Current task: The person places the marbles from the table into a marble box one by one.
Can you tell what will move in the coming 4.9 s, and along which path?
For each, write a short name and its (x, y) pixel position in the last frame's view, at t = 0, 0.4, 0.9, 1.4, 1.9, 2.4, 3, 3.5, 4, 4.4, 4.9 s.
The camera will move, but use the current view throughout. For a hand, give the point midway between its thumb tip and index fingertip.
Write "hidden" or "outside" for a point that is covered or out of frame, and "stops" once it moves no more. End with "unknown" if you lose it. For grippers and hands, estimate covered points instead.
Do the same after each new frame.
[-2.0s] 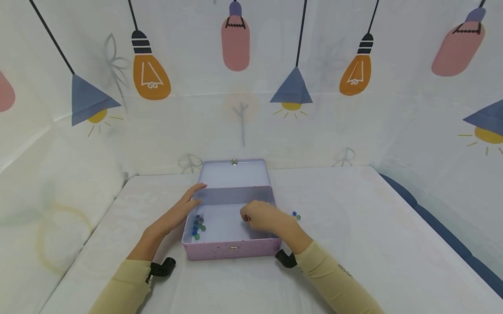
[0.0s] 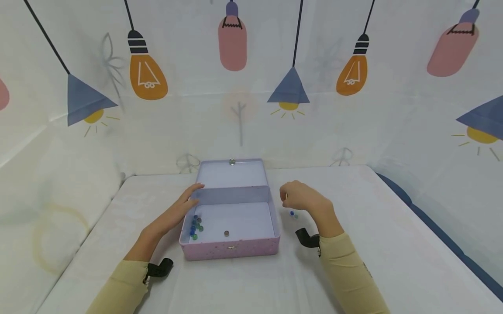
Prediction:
blue marble: (292, 213) hidden hidden hidden hidden (271, 191) (261, 194) (246, 211) (243, 220) stops
right hand: (286, 204) (296, 214) (292, 214) (291, 205) (281, 193) (267, 194) (258, 199) (245, 216) (244, 226) (245, 227) (244, 213)

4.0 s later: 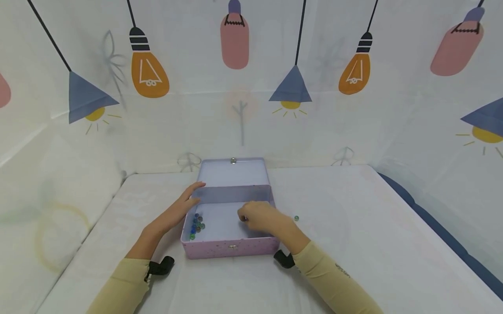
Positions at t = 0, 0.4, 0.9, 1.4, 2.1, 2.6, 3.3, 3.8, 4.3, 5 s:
blue marble: (244, 218) (244, 219) (201, 212) stops
green marble: (296, 218) (296, 218) (296, 218) (296, 218) (296, 218) hidden hidden (284, 190) (269, 190) (250, 205)
right hand: (245, 225) (247, 225) (245, 212) (268, 192) (298, 215) (299, 215) (292, 206) (284, 194) (268, 193) (247, 211)

